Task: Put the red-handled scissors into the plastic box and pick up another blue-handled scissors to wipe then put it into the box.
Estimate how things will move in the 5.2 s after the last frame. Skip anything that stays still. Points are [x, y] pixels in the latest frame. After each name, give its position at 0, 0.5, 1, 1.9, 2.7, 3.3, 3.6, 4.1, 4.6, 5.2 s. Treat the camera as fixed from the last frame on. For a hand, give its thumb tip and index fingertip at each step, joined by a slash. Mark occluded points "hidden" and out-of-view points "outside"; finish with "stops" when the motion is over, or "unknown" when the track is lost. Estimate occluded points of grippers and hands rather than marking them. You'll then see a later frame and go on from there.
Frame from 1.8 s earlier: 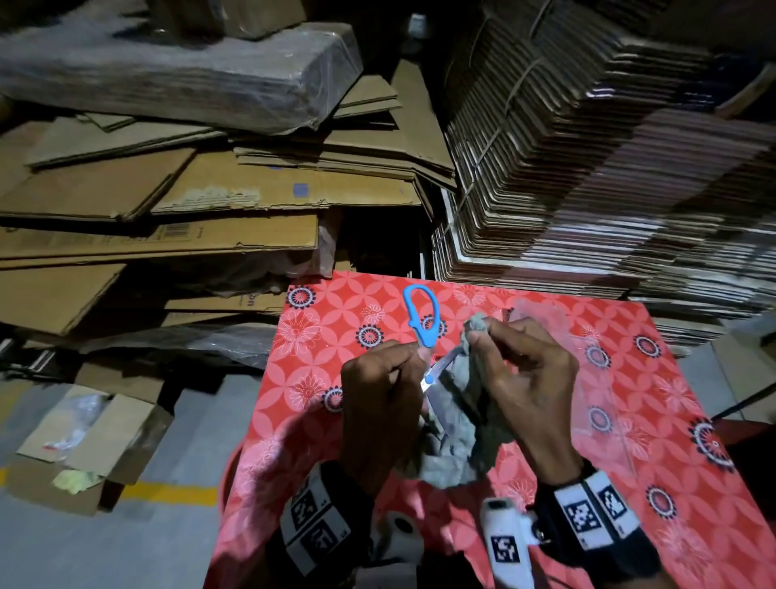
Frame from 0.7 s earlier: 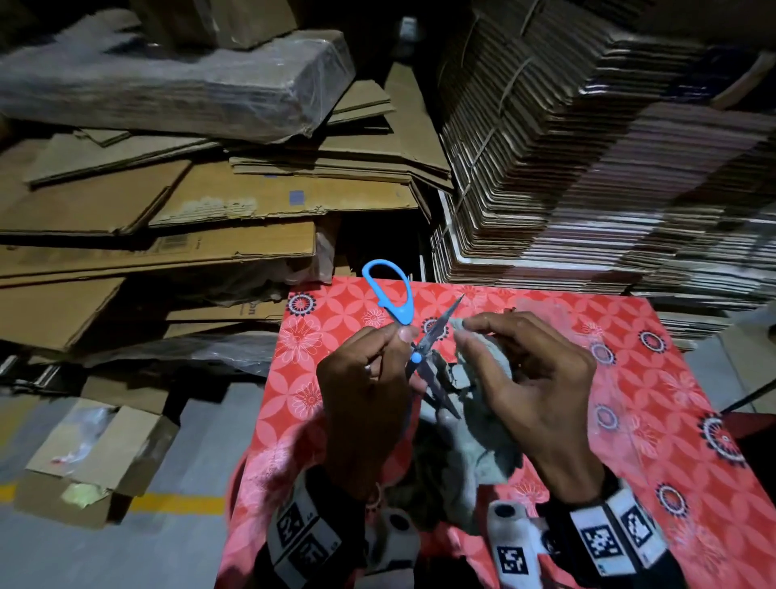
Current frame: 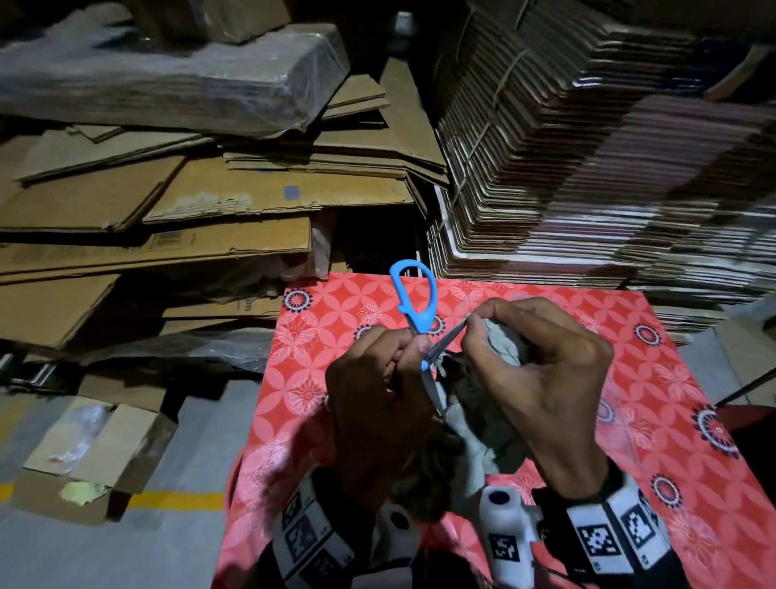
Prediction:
blue-handled scissors: [424, 364] [428, 366] [427, 365] [429, 372] [421, 359] [418, 343] [422, 357] [420, 366] [426, 361] [424, 350]
grey-green wiping cloth: [467, 425] [463, 408] [454, 435] [480, 399] [455, 408] [436, 403] [445, 406] [459, 385] [463, 398] [441, 440]
left hand: [408, 331]/[414, 360] [412, 336]/[410, 373] [415, 341]/[417, 375] [414, 339]/[421, 368] [410, 325]/[413, 349] [406, 334]/[405, 363] [411, 336]/[414, 365] [409, 335]/[417, 356] [413, 329]/[409, 360] [415, 333]/[400, 379]
right hand: [480, 321]/[477, 319] [470, 334]/[462, 333] [454, 347]/[446, 346] [500, 308]/[495, 311] [464, 329]/[461, 311] [449, 340]/[440, 337] [461, 331]/[453, 323] [483, 315]/[479, 306] [471, 331]/[470, 323] [442, 360]/[435, 365]

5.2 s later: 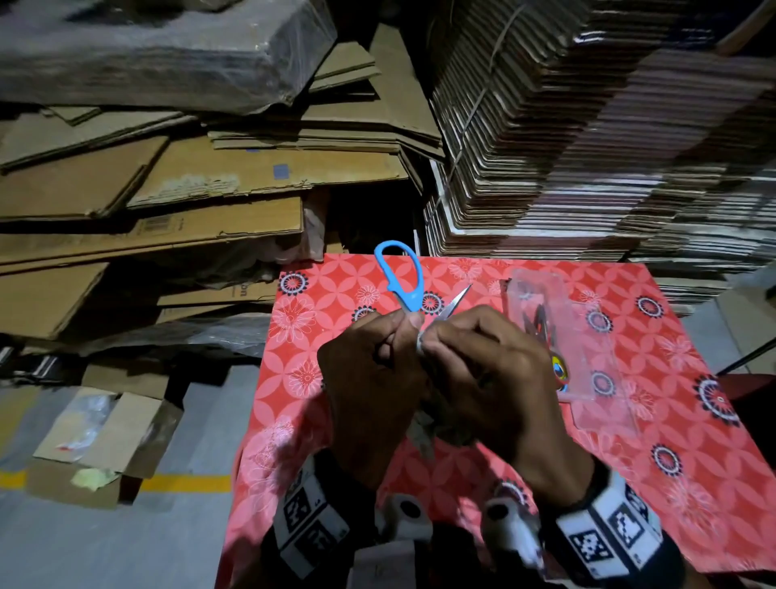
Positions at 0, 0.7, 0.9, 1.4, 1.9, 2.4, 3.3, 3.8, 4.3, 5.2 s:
blue-handled scissors: [420, 328] [424, 351] [424, 342] [429, 340] [431, 358] [435, 371] [408, 293] [397, 333] [415, 350] [424, 361]
grey-green wiping cloth: [439, 419] [457, 391] [441, 410] [450, 413] [487, 365] [484, 417] [467, 430] [501, 367] [440, 384] [464, 388]
left hand: [409, 311]/[396, 359] [413, 315]/[415, 344] [415, 319]/[410, 359] [420, 317]/[417, 358] [422, 325]/[436, 366] [450, 330]/[458, 368] [378, 278]/[406, 300] [378, 284]/[384, 329] [412, 300]/[397, 348] [417, 302]/[405, 360]
right hand: [438, 338]/[431, 343] [464, 320]/[457, 316] [439, 348]/[430, 347] [449, 346]/[440, 338] [526, 283]/[512, 281] [467, 322]/[448, 309] [468, 333]/[481, 378] [505, 321]/[508, 294] [437, 315]/[433, 304] [458, 299]/[459, 285]

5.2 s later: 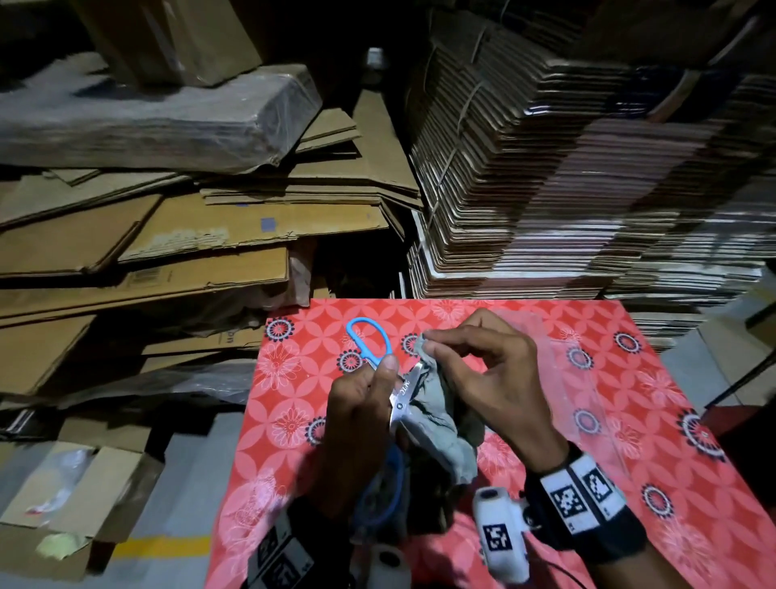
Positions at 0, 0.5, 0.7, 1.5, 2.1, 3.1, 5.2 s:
blue-handled scissors: [398, 408] [397, 407] [400, 410] [370, 379] [382, 373] [386, 366] [362, 363]
grey-green wiping cloth: [436, 435] [440, 423] [444, 423] [471, 449] [436, 450] [422, 440] [455, 422]
left hand: [390, 351]/[380, 408] [390, 350]/[392, 404] [402, 353]/[379, 408] [359, 357]/[343, 372] [369, 368]/[367, 382] [375, 364]/[369, 376] [336, 355]/[358, 351]
right hand: [428, 346]/[428, 334] [412, 382]/[410, 372] [441, 341]/[442, 333] [461, 383]/[464, 369] [411, 368]/[406, 366] [418, 356]/[413, 351] [455, 350]/[457, 341]

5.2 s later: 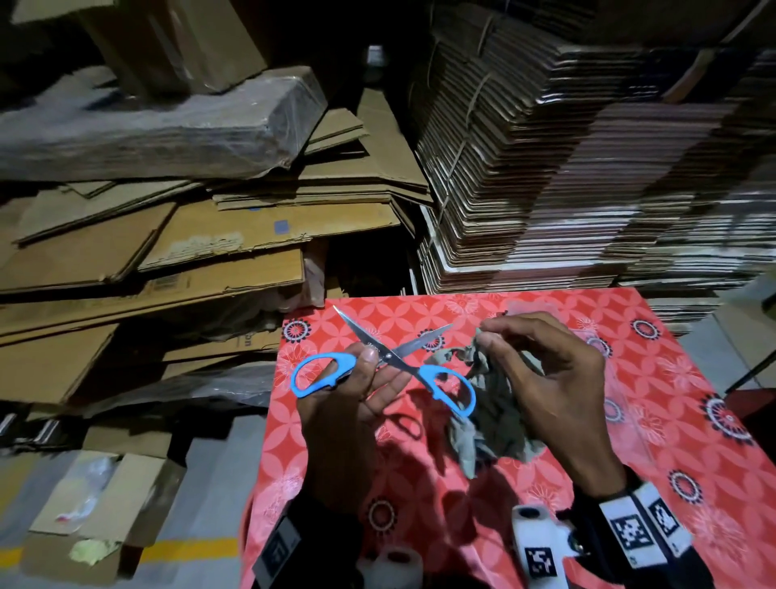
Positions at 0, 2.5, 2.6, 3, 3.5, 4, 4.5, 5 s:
blue-handled scissors: [390, 358] hidden hidden hidden [410, 363] [423, 402] [426, 408] [432, 409]
grey-green wiping cloth: [487, 413] hidden hidden [451, 414] [461, 413] [459, 420] [477, 426] [474, 427]

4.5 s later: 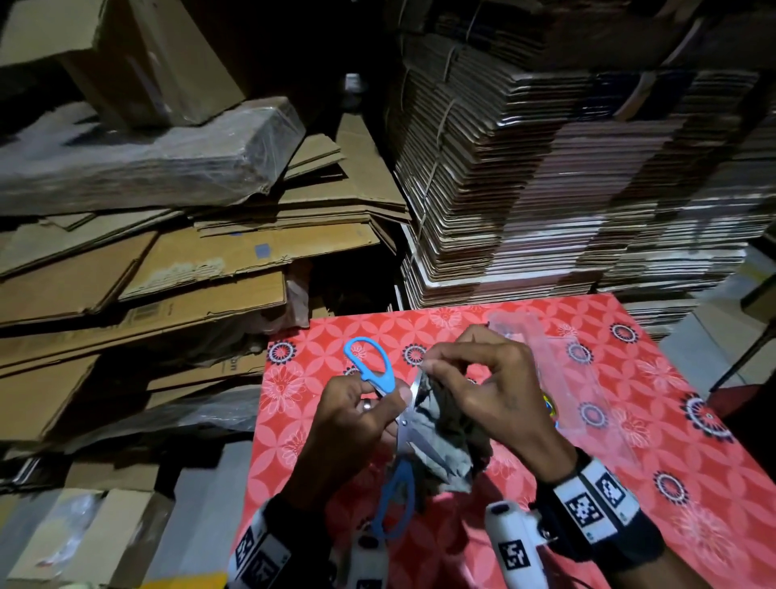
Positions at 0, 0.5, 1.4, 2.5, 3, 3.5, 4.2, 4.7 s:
blue-handled scissors: [403, 423] [407, 423] [396, 405] [374, 375] [404, 360] [415, 335] [410, 360] [438, 371]
grey-green wiping cloth: [446, 437] [441, 436] [437, 433] [426, 504] [408, 466] stops
left hand: [408, 386]/[394, 414] [408, 382]/[384, 430] [390, 371]/[400, 404] [361, 355]/[369, 372] [344, 365]/[334, 364] [396, 373]/[379, 342] [398, 379]/[414, 371] [423, 383]/[448, 374]
right hand: [428, 365]/[424, 359] [438, 360]/[434, 359] [414, 396]/[408, 391] [398, 429]/[410, 455] [449, 401]/[444, 411] [436, 385]/[439, 398] [450, 386]/[450, 376] [458, 410]/[457, 413]

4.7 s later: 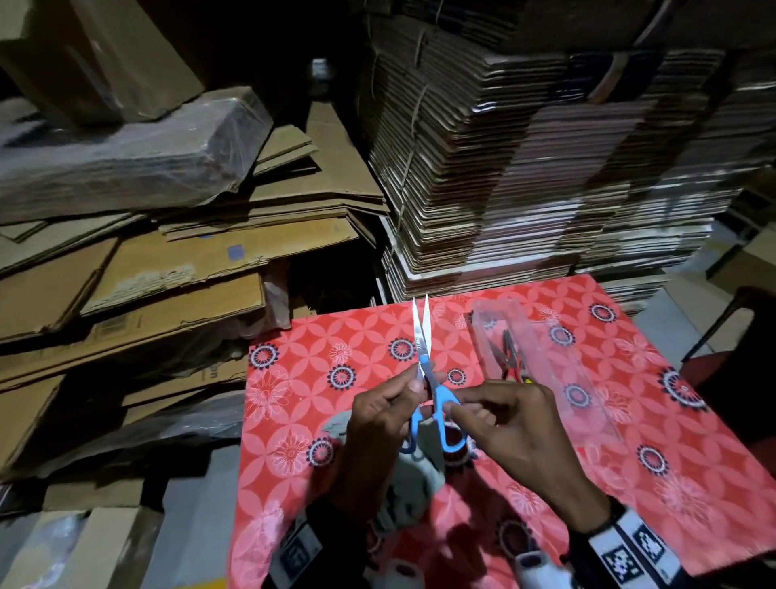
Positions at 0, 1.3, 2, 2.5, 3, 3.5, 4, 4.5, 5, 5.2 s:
blue-handled scissors: [427, 370] [526, 363] stops
clear plastic box lid: [580, 389] [580, 389] [580, 389] [580, 389] [676, 363] [739, 323] [682, 324] [625, 340] [623, 345] [619, 344]
left hand: [413, 384]/[437, 373] [510, 375]/[510, 392] [505, 387]/[511, 394] [513, 393]/[515, 395] [530, 380]/[537, 384] [590, 345]/[579, 362] [544, 359]/[553, 359] [520, 373]/[512, 384] [520, 375]/[508, 357] [510, 373]/[515, 360]
right hand: [449, 409]/[448, 413] [543, 374]/[545, 381] [557, 392]/[573, 396] [591, 390]/[591, 395] [593, 393]/[604, 389] [600, 355]/[601, 352] [584, 363]/[575, 351] [562, 388]/[563, 375] [559, 388]/[559, 393] [558, 384]/[555, 390]

